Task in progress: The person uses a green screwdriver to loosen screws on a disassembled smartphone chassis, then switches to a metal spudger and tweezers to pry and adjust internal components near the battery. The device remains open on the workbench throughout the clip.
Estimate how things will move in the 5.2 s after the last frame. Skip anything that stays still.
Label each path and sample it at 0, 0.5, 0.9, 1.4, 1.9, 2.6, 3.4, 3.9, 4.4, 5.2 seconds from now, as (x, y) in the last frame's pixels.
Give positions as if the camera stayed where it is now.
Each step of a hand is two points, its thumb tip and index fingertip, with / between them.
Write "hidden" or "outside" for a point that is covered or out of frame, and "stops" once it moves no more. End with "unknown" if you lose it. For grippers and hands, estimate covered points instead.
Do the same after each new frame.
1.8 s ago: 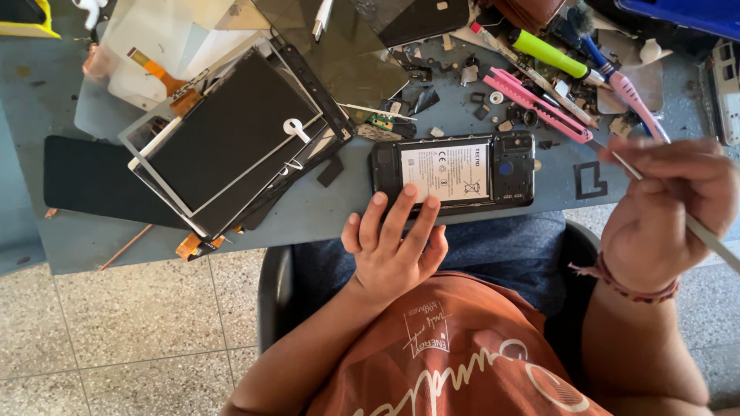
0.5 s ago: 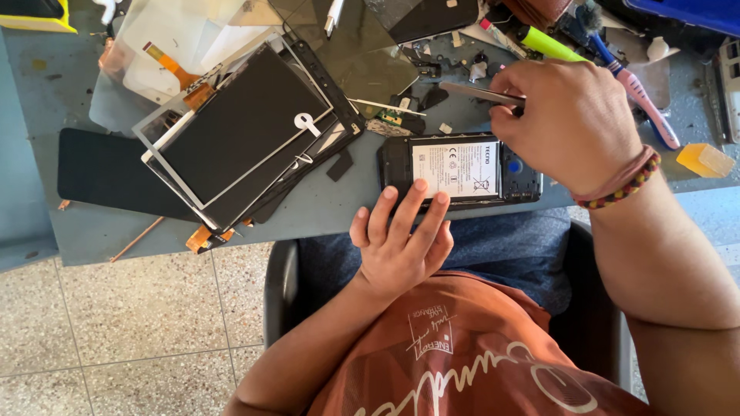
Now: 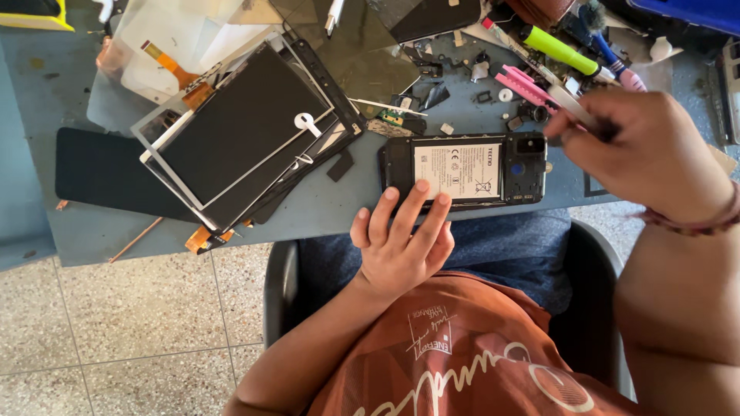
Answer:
metal tweezers: (601, 127) (596, 143) (598, 151) (602, 157) (594, 149) (641, 179) (608, 191) (621, 186) (664, 202) (647, 258)
right hand: (567, 139)/(556, 134) (561, 160)/(583, 125) (550, 159)/(583, 143) (552, 162)/(569, 155) (542, 165)/(567, 153) (692, 140)/(633, 165) (546, 179)/(570, 180) (565, 168)/(591, 168) (621, 180)/(632, 180) (617, 264)/(576, 247)

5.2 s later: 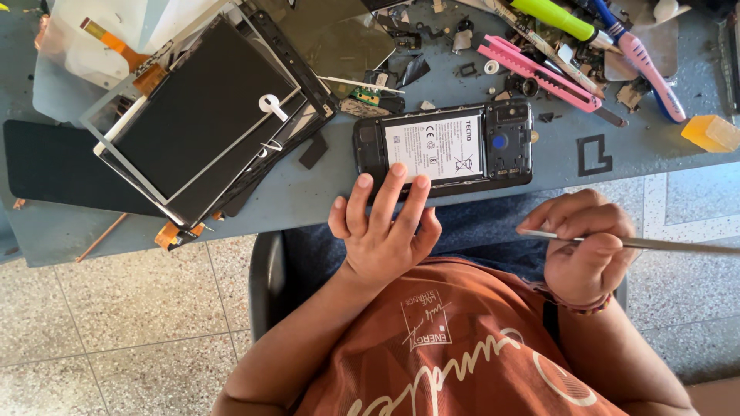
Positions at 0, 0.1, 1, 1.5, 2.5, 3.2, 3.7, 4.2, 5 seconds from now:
metal tweezers: (642, 244) (630, 237) (714, 94) (614, 94) (634, 92) stops
pink utility knife: (541, 75) (541, 75) (541, 75) (541, 75) (541, 75) (561, 72) (720, 144) (561, 240) (552, 234)
left hand: (426, 207)/(422, 175) (426, 207)/(422, 175) (426, 207)/(421, 176) (427, 207)/(422, 178) (423, 211)/(419, 184) (423, 210)/(419, 185) (453, 208)/(450, 170) (506, 177)/(493, 109) (504, 179)/(491, 105)
right hand: (610, 249)/(568, 230) (606, 247)/(566, 236) (694, 136)/(705, 113) (617, 101)/(627, 86) (543, 150)/(545, 135) (589, 94)/(598, 74) (727, 147)/(717, 143) (523, 190)/(542, 201) (516, 179)/(523, 193)

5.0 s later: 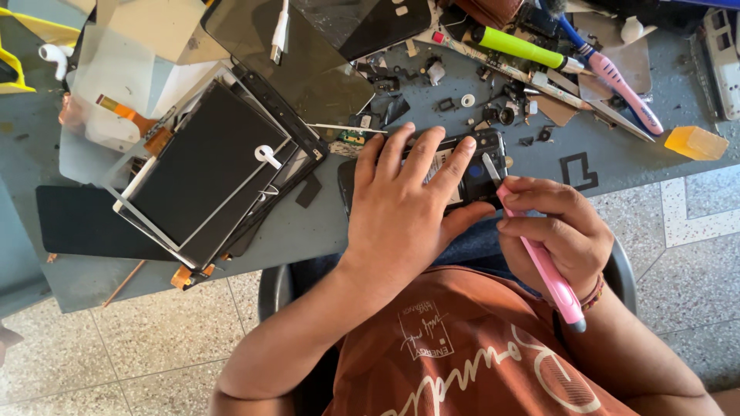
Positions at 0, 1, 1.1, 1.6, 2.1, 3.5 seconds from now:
pink utility knife: (540, 254) (527, 239) (528, 239) (529, 241) (531, 242) (543, 242)
left hand: (487, 206)/(468, 139) (479, 216)/(456, 128) stops
right hand: (500, 205)/(506, 218) (494, 190)/(501, 205) (496, 189)/(502, 205) (496, 186)/(506, 204) (496, 188)/(505, 205) (497, 191)/(513, 201)

